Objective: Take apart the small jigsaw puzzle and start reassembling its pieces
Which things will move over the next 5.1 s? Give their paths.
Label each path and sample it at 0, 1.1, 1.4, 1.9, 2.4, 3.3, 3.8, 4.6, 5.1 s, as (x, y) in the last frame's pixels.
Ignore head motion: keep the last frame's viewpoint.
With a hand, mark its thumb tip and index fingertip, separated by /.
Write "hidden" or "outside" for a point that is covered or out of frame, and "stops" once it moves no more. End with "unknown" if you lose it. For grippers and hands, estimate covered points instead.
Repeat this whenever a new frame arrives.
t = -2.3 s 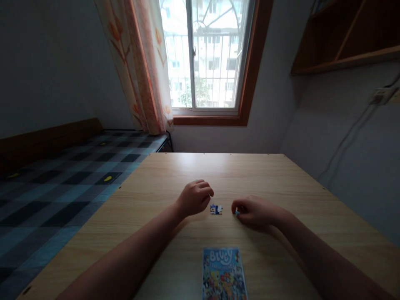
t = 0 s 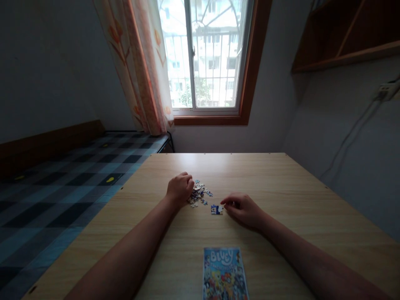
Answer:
small blue jigsaw section: (217, 210) (222, 208) (223, 207) (222, 205) (222, 205) (224, 207) (226, 202) (225, 202) (224, 207)
left hand: (191, 180)/(190, 187) (223, 214)/(219, 206) (222, 210)/(219, 207) (222, 208)/(217, 207) (220, 207)/(218, 204) (219, 202)/(222, 199) (214, 200)/(216, 202) (219, 203)/(225, 199) (220, 204)/(220, 206)
right hand: (226, 207)/(221, 206) (228, 211)/(225, 207) (229, 211)/(224, 203) (226, 209)/(224, 205) (226, 209)/(222, 204) (231, 205)/(228, 208) (232, 203)/(230, 205) (228, 205)/(226, 202) (229, 209)/(226, 210)

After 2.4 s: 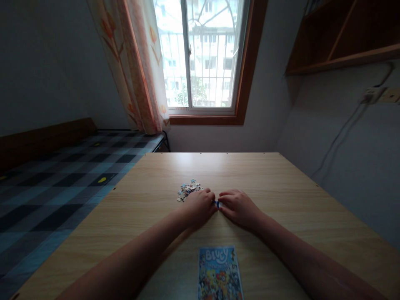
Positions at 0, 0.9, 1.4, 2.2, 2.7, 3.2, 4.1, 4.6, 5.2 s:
pile of loose puzzle pieces: (188, 190) (188, 190) (188, 190) (188, 190) (188, 190) (188, 190) (188, 190) (188, 190) (182, 198)
small blue jigsaw section: (217, 204) (219, 207) (220, 201) (220, 201) (219, 206) (219, 207) (226, 200) hidden hidden
left hand: (215, 206)/(213, 203) (214, 201)/(217, 198) (209, 199)/(211, 201) (214, 203)/(220, 199) (215, 204)/(215, 205) (214, 205)/(215, 206) (211, 199)/(211, 200) (170, 170)/(176, 170) (189, 175)/(194, 176)
right hand: (221, 208)/(217, 204) (226, 204)/(223, 207) (227, 202)/(225, 204) (223, 204)/(221, 201) (224, 208)/(221, 209) (224, 208)/(221, 208) (230, 198)/(227, 197) (226, 203)/(221, 191) (207, 207)/(203, 189)

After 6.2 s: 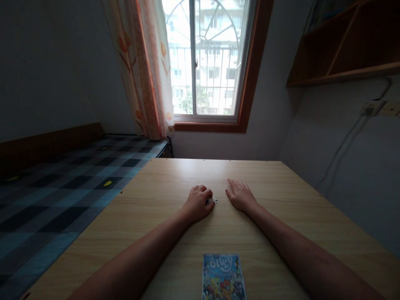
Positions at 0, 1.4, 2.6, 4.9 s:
pile of loose puzzle pieces: (207, 200) (209, 201) (207, 201) (163, 195)
left hand: (213, 203)/(212, 199) (217, 209)/(219, 198) (205, 188)/(207, 188) unknown
right hand: (228, 190)/(228, 180) (230, 191)/(224, 191) (222, 202)/(212, 203) (158, 204)/(165, 180)

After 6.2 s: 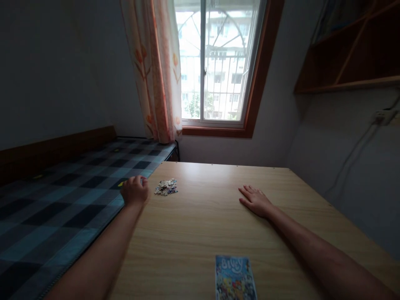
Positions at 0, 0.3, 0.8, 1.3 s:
Bluey picture sheet: (236, 284) (236, 284) (205, 257) (150, 213)
left hand: (145, 180)/(144, 179) (189, 198)/(189, 195) (214, 279)/(220, 245) (152, 221)/(160, 214)
right hand: (239, 199)/(239, 188) (244, 199)/(245, 189) (246, 198)/(247, 190) (248, 196)/(247, 190)

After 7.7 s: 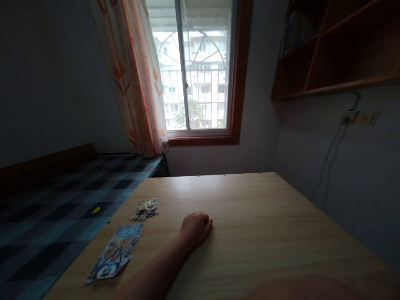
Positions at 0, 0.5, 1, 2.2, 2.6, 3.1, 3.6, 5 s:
Bluey picture sheet: (118, 249) (118, 249) (118, 249) (118, 249) (118, 249) (121, 248) (159, 260) (208, 252)
left hand: (210, 221)/(207, 228) (210, 220)/(206, 228) (211, 221)/(208, 228) (213, 222)/(209, 226) (207, 233)/(204, 231) (124, 235)/(131, 225) (164, 275)/(165, 243) (209, 248)/(204, 228)

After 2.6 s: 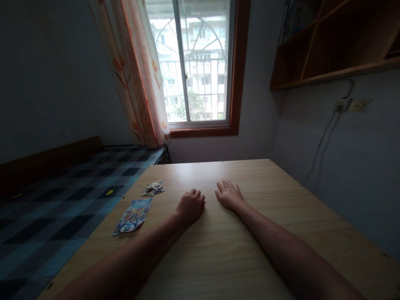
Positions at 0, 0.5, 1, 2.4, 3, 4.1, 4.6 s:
Bluey picture sheet: (134, 214) (135, 214) (166, 222) (205, 218) (206, 218) stops
left hand: (204, 204)/(202, 204) (136, 205)/(140, 200) (170, 232)/(170, 213) (205, 215)/(202, 201) (206, 215)/(202, 201) (216, 227)/(217, 210) (215, 231)/(218, 219)
right hand: (216, 191)/(218, 183) (217, 191)/(218, 184) (217, 192)/(218, 184) (210, 223)/(208, 201) (215, 237)/(208, 202) (222, 193)/(219, 186) (219, 205)/(215, 201)

